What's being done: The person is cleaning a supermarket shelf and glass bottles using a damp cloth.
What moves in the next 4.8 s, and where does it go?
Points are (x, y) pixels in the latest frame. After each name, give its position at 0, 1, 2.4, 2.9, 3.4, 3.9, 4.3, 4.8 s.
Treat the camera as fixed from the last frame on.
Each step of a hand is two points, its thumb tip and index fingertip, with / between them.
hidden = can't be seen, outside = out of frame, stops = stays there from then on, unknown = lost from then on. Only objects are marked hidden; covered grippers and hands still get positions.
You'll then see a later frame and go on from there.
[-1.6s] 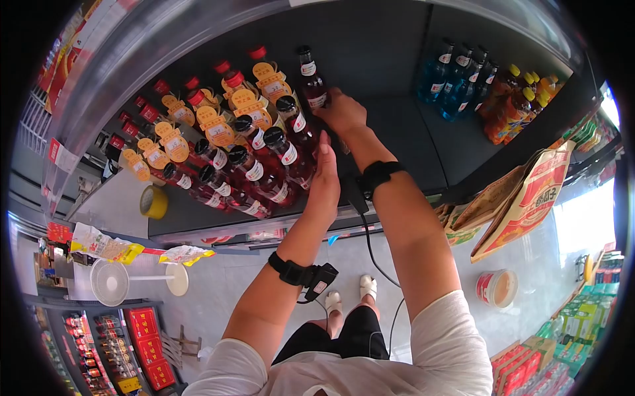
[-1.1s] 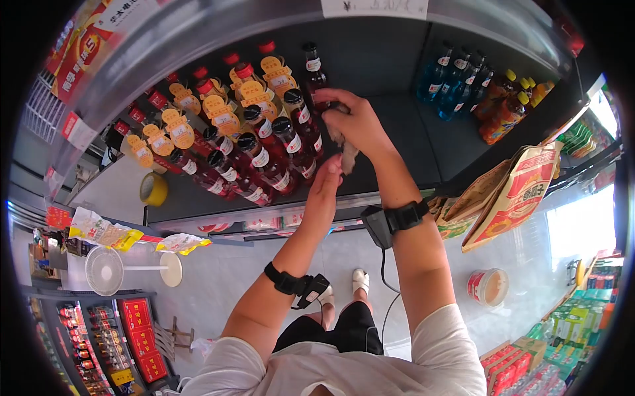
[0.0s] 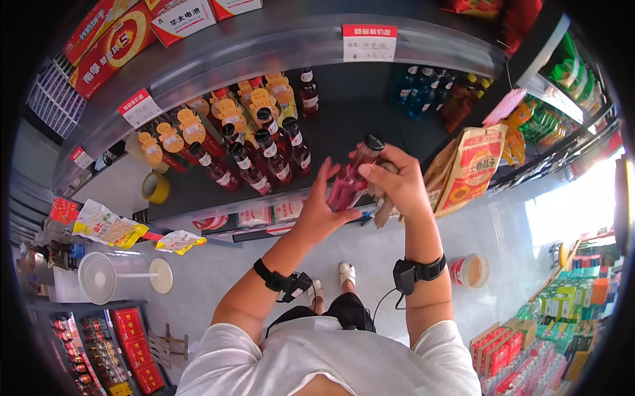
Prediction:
gray-brown cleaning cloth: (384, 203) (321, 222) (405, 198) (374, 183) (363, 214) (351, 222) (343, 215) (342, 215)
glass bottle of red drink with black cap: (351, 180) (325, 243) (350, 218) (347, 205) (331, 229) (315, 222) stops
left hand: (359, 211)/(331, 161) (324, 261)/(317, 229) (370, 247)/(351, 217) (371, 240)/(353, 201) (346, 263)/(351, 227) (335, 256)/(337, 216) (337, 248)/(327, 201) (336, 249)/(327, 201)
right hand: (362, 167)/(360, 150) (336, 192)/(321, 188) (423, 160)/(395, 149) (351, 191)/(345, 147) (359, 191)/(347, 180) (381, 222)/(387, 191) unknown

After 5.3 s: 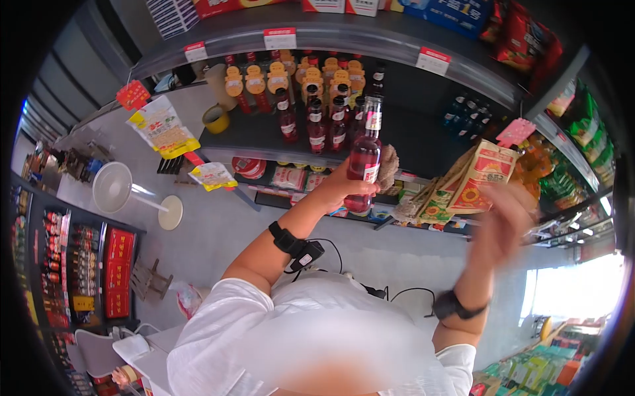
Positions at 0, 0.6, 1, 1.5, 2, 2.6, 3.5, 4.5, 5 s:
gray-brown cleaning cloth: (388, 166) (424, 150) (364, 182) (415, 139) (433, 136) (407, 174) (395, 199) (441, 184) (453, 160)
glass bottle of red drink with black cap: (364, 161) (376, 175) (381, 161) (387, 183) (394, 177) (376, 155) (382, 162) (403, 205) (402, 205)
left hand: (374, 188)/(376, 161) (385, 204)/(388, 173) (385, 204)/(385, 169) (393, 214)/(396, 185) (389, 191)/(397, 179) (380, 175)/(378, 151) (389, 192)/(377, 157) (392, 215)/(409, 219) (395, 216)/(405, 220)
right hand: (483, 206)/(487, 184) (428, 152)/(432, 135) (369, 192)/(359, 182) (397, 140)/(414, 115) (415, 134)/(418, 124) (408, 164)/(405, 151) (393, 191)/(390, 182) (454, 168)/(432, 152) (453, 148)/(445, 143)

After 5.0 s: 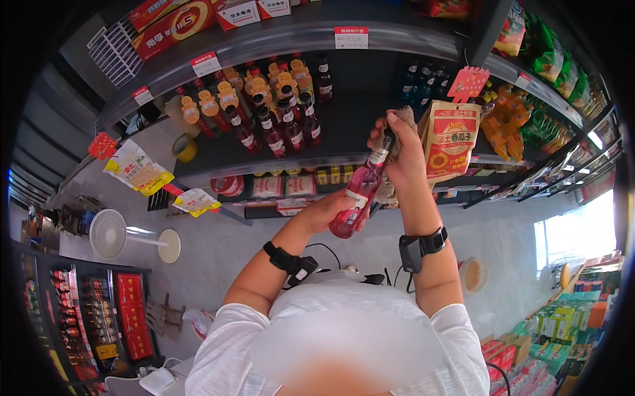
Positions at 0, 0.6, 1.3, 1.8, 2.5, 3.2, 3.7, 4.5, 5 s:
gray-brown cleaning cloth: (400, 129) (360, 169) (362, 168) (358, 141) hidden hidden hidden (351, 92) (345, 135)
glass bottle of red drink with black cap: (361, 188) (334, 150) (343, 133) (346, 117) (347, 107) (344, 89) (341, 79) stops
left hand: (353, 200)/(370, 203) (352, 176)/(336, 147) (350, 159)/(338, 137) (353, 137)/(340, 119) (352, 121)/(341, 109) (342, 102)/(338, 99) (337, 93)/(340, 92) (337, 97)/(341, 94) (337, 133)/(343, 126)
right hand: (396, 117)/(388, 114) (361, 148)/(350, 148) (352, 172)/(358, 152) (348, 142)/(357, 123) (349, 124)/(356, 113) (343, 105)/(353, 98) (342, 93)/(349, 91) (342, 90)/(354, 87) (356, 128)/(355, 109)

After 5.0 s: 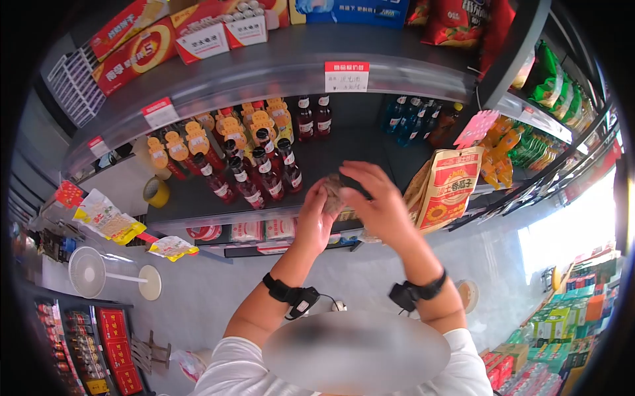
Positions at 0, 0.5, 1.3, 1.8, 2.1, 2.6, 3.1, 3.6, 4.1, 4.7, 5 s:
gray-brown cleaning cloth: (333, 194) (316, 229) (303, 229) (298, 238) (300, 239) (298, 238) (302, 241) (303, 243) (301, 244) (294, 244) (291, 245)
left hand: (323, 189)/(329, 178) (305, 223)/(313, 210) (293, 224)/(302, 210) (284, 232)/(295, 217) (284, 234)/(294, 218) (286, 232)/(296, 217) (291, 234)/(300, 220) stops
right hand: (348, 192)/(346, 166) (563, 246)/(564, 218) (511, 250)/(508, 233) (504, 259)/(501, 245) (508, 264)/(505, 250) (513, 266)/(509, 253) (515, 261)/(511, 250) (518, 258)/(512, 248) (533, 256)/(526, 245) unknown

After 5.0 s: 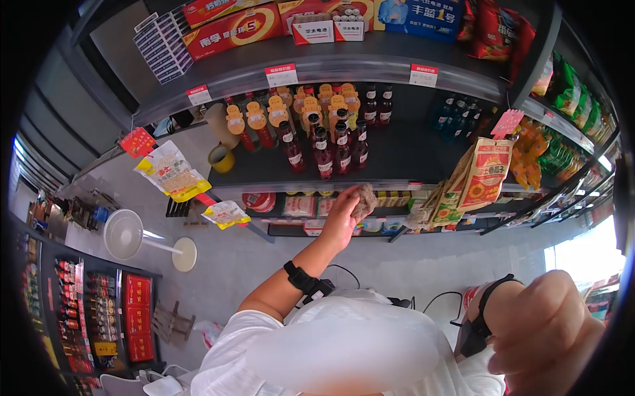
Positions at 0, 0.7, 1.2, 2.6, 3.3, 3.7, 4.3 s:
gray-brown cleaning cloth: (364, 201) (364, 199) (376, 191) (405, 173) (407, 170) (400, 175) (404, 166)
glass bottle of red drink with black cap: (360, 149) (360, 149) (360, 149) (386, 168) (382, 198) (384, 207) (382, 198)
left hand: (355, 195)/(361, 185) (354, 194)/(360, 185) (361, 187)/(371, 177) (399, 191)/(382, 156) (390, 219)/(385, 191) (382, 224)/(383, 193) (398, 216)/(385, 185)

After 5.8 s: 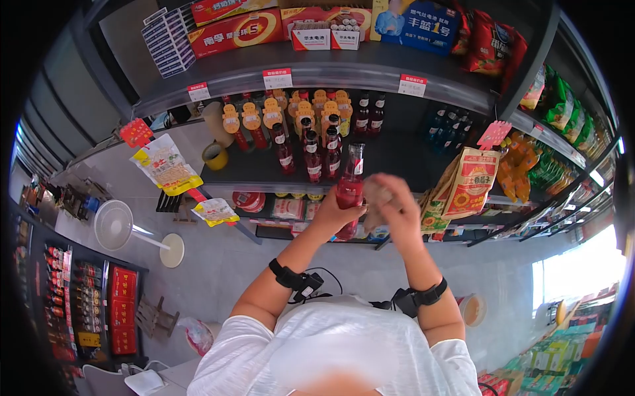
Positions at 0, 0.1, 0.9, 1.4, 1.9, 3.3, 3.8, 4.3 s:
gray-brown cleaning cloth: (376, 201) (396, 178) (388, 183) (365, 194) (376, 205) (417, 187) (425, 195) (430, 181)
glass bottle of red drink with black cap: (349, 193) (356, 197) (361, 196) (350, 168) (348, 173) (393, 206) (390, 216) (391, 227)
left hand: (364, 208)/(357, 190) (369, 216)/(365, 198) (364, 202)/(378, 195) (329, 165)/(367, 180) (348, 167)/(361, 168) (402, 210)/(410, 204) (392, 215)/(402, 223) (396, 232)/(402, 235)
right hand: (379, 205)/(378, 179) (404, 176)/(405, 151) (386, 193)/(387, 168) (359, 233)/(345, 223) (373, 216)/(377, 189) (404, 185)/(412, 167) (438, 179)/(425, 165) (424, 178)/(424, 165)

